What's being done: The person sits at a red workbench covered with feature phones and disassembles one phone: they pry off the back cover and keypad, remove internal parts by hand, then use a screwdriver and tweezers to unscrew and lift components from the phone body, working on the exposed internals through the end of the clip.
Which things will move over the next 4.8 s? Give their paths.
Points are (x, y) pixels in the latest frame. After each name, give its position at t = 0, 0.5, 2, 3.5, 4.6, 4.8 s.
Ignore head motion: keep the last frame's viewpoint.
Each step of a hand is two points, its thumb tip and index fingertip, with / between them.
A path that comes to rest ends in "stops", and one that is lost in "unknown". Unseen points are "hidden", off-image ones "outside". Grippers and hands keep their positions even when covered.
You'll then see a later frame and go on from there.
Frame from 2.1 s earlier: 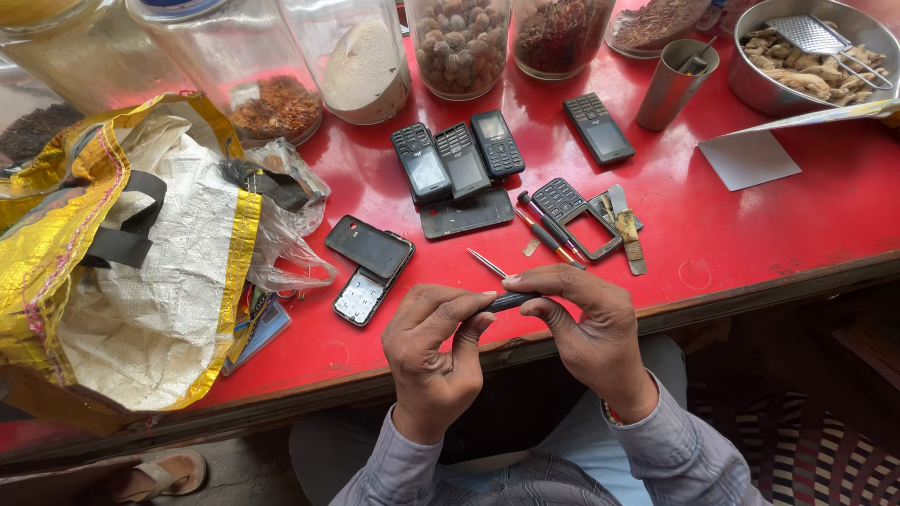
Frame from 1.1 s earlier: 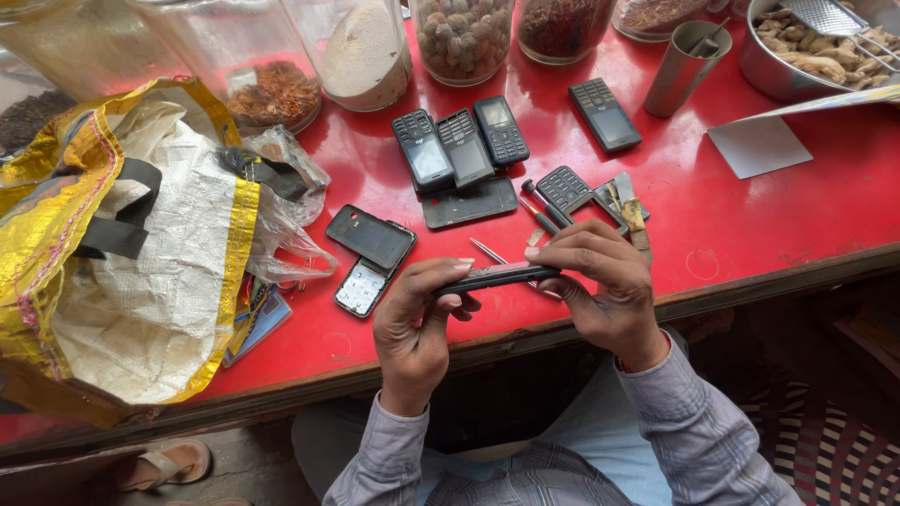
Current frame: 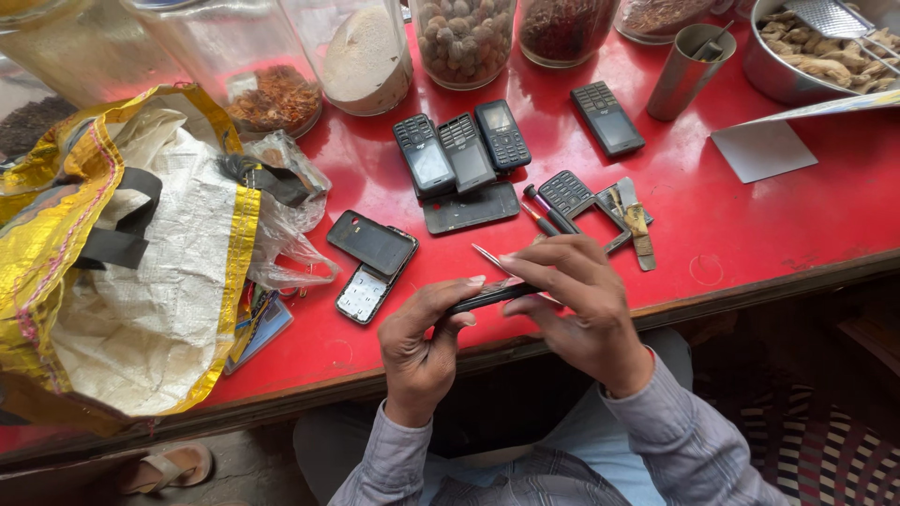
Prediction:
black feature phone: (495, 295) (498, 298) (436, 265) (472, 257) (482, 260) (486, 260)
black phone battery with label: (615, 205) (615, 205) (615, 205) (599, 251) (481, 276) (480, 278)
left hand: (470, 308)/(475, 283) (472, 313)/(469, 289) (433, 299)/(423, 246) (430, 272)/(459, 235) (423, 276)/(474, 238) (427, 276)/(476, 241)
right hand: (515, 309)/(516, 268) (534, 302)/(542, 278) (650, 226)/(632, 180) (629, 246)/(636, 230) (492, 267)/(502, 246) (490, 266)/(495, 240)

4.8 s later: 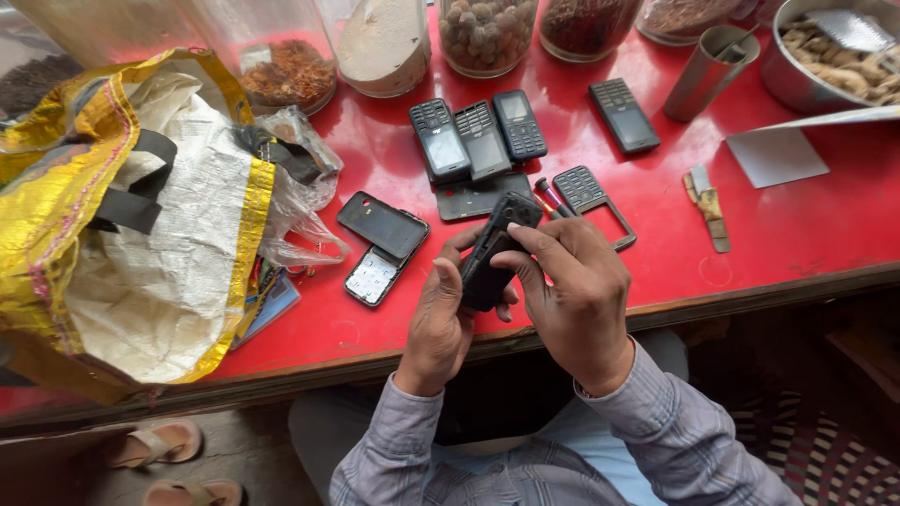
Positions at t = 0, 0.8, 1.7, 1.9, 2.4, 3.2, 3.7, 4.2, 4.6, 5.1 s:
black feature phone: (498, 250) (470, 255) (355, 265) (355, 271) (332, 282) (332, 278) (347, 272) (441, 248) (469, 256) (513, 286)
black phone battery with label: (492, 267) (469, 267) (364, 279) (363, 285) (344, 292) (343, 290) (357, 285) hidden hidden hidden
dark phone back cover: (478, 198) (478, 198) (478, 198) (478, 198) (478, 198) (469, 205) (502, 225) (477, 253) (473, 255) (514, 288)
left hand: (439, 262)/(487, 231) (462, 268)/(459, 236) (333, 311)/(319, 255) (329, 312)/(323, 258) (317, 334)/(300, 274) (311, 322)/(310, 273) (332, 319)/(322, 266) (423, 271)/(439, 232) (441, 272)/(471, 235) (506, 298)/(520, 270)
right hand: (504, 255)/(511, 229) (534, 288)/(536, 232) (610, 245)/(612, 230) (582, 247)/(577, 232) (419, 265)/(413, 255) (485, 224)/(491, 230) (520, 215)/(526, 190) (511, 265)/(509, 240) (495, 269)/(500, 240) (537, 257)/(524, 228)

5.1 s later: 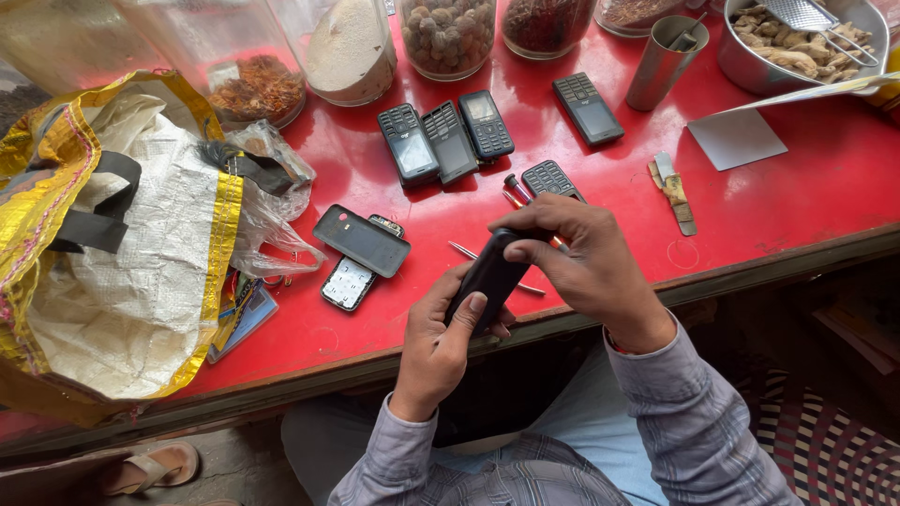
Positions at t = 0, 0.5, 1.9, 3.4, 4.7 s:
black feature phone: (488, 281) (482, 288) (450, 284) (426, 265) (486, 282)
dark phone back cover: (489, 282) (484, 290) (453, 287) (479, 229) (479, 229)
dark phone back cover: (361, 240) (361, 240) (361, 240) (452, 266) (488, 284)
left hand: (481, 292)/(495, 265) (466, 308)/(473, 286) (424, 291)/(442, 251) (417, 287)/(414, 240) (469, 312)/(458, 274)
right hand: (509, 251)/(494, 223) (531, 278)/(520, 237) (462, 356)/(411, 250) (484, 298)/(488, 290) (536, 270)/(527, 237)

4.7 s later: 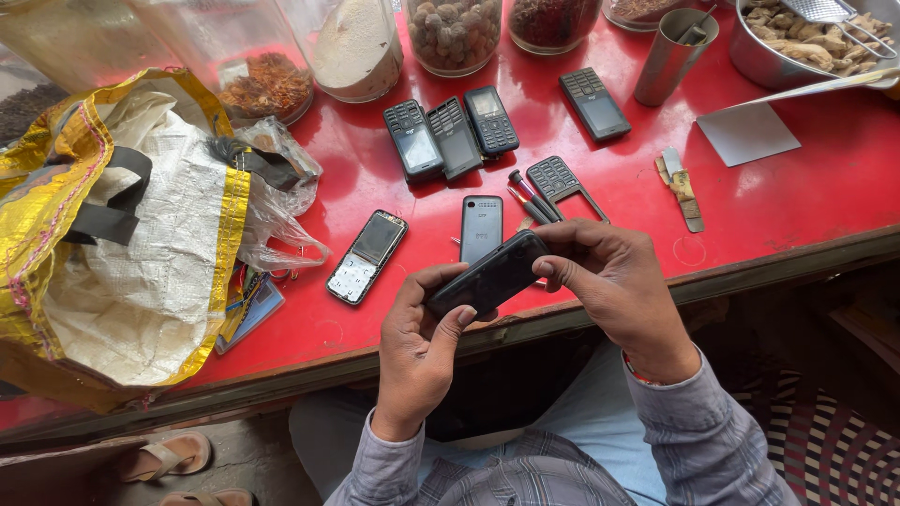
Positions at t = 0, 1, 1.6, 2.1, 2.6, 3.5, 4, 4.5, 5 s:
black feature phone: (488, 277) (478, 261) (479, 261) (482, 260) (483, 262) (479, 264) (481, 269) (478, 269) (474, 271)
dark phone back cover: (489, 278) (478, 259) (479, 258) (482, 258) (483, 260) (479, 261) (481, 266) (478, 267) (474, 270)
left hand: (470, 307)/(460, 268) (468, 296)/(441, 246) (472, 300)/(438, 238) (476, 300)/(439, 235) (474, 301)/(434, 239) (465, 295)/(435, 237) (465, 298)/(436, 240) (462, 299)/(431, 244) (463, 302)/(429, 245)
right hand: (538, 265)/(529, 232) (520, 278)/(512, 213) (518, 276)/(516, 208) (522, 277)/(521, 199) (523, 277)/(515, 213) (523, 279)/(513, 215) (524, 285)/(517, 215) (521, 287)/(513, 223) (512, 292)/(507, 224)

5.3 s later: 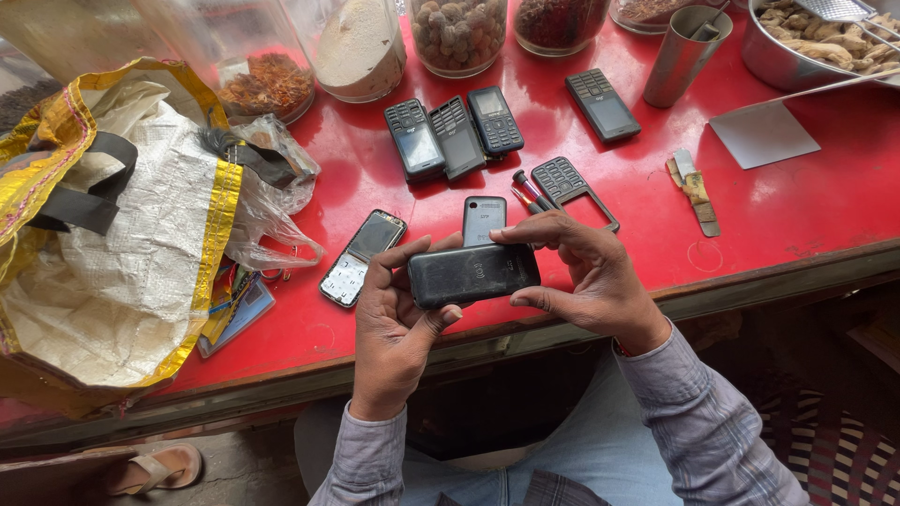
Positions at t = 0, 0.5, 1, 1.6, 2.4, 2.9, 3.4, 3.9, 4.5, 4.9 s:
black feature phone: (472, 275) (470, 267) (472, 267) (486, 282) (490, 289) (479, 267) (487, 278) (482, 275) (568, 135) (546, 112)
dark phone back cover: (472, 274) (471, 268) (473, 270) (488, 286) (491, 294) (480, 265) (489, 274) (482, 275) hidden hidden
left hand: (463, 305)/(427, 244) (445, 287)/(425, 238) (449, 297)/(420, 240) (458, 304)/(455, 268) (466, 310)/(465, 283) (430, 280)/(434, 242) (451, 300)/(452, 274) (444, 288)/(448, 262) (451, 305)/(437, 256) (461, 309)/(457, 273)
right hand: (514, 306)/(510, 234) (514, 284)/(511, 225) (520, 284)/(517, 230) (531, 283)/(533, 255) (519, 294)/(522, 271) (513, 295)/(506, 249) (526, 293)/(522, 248) (507, 290)/(511, 257) (588, 132)/(597, 132) (579, 156)/(582, 127)

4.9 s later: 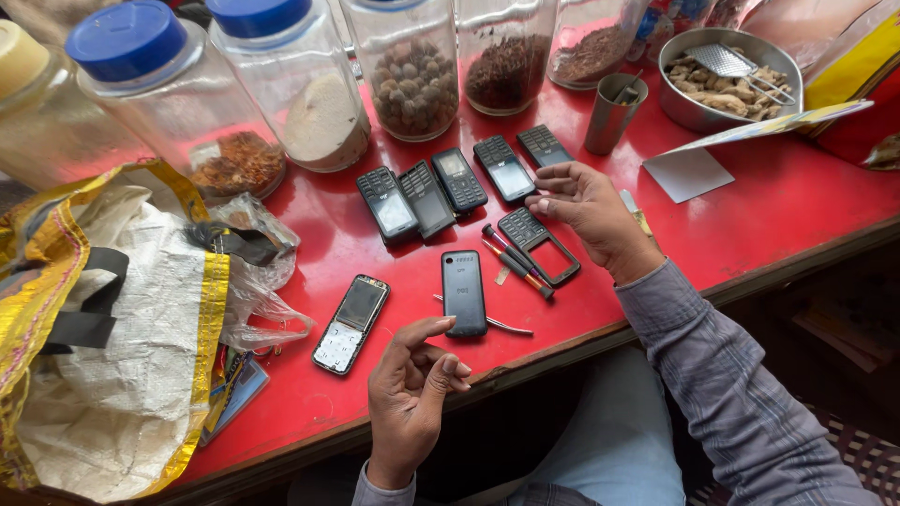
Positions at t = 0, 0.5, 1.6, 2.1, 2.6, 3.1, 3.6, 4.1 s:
bare phone body with white keypad membrane: (350, 323) (350, 323) (367, 323) (399, 324) (410, 330) (411, 320) (429, 334) (434, 318)
black phone front housing with keypad: (539, 246) (539, 246) (539, 246) (539, 246) (542, 243) (603, 233) (457, 334) (433, 320)
left hand: (454, 357)/(446, 323) (462, 353)/(455, 323) (371, 322)/(370, 304) (431, 334)/(388, 301) (438, 340)/(397, 299) (430, 334)/(395, 291) (387, 328)/(422, 285) (435, 327)/(417, 274)
right hand: (539, 200)/(538, 173) (548, 236)/(553, 223) (550, 245)/(553, 234) (539, 269)/(566, 242) (543, 274)/(576, 243) (616, 208)/(615, 204) (447, 298)/(435, 283) (444, 319)/(430, 237)

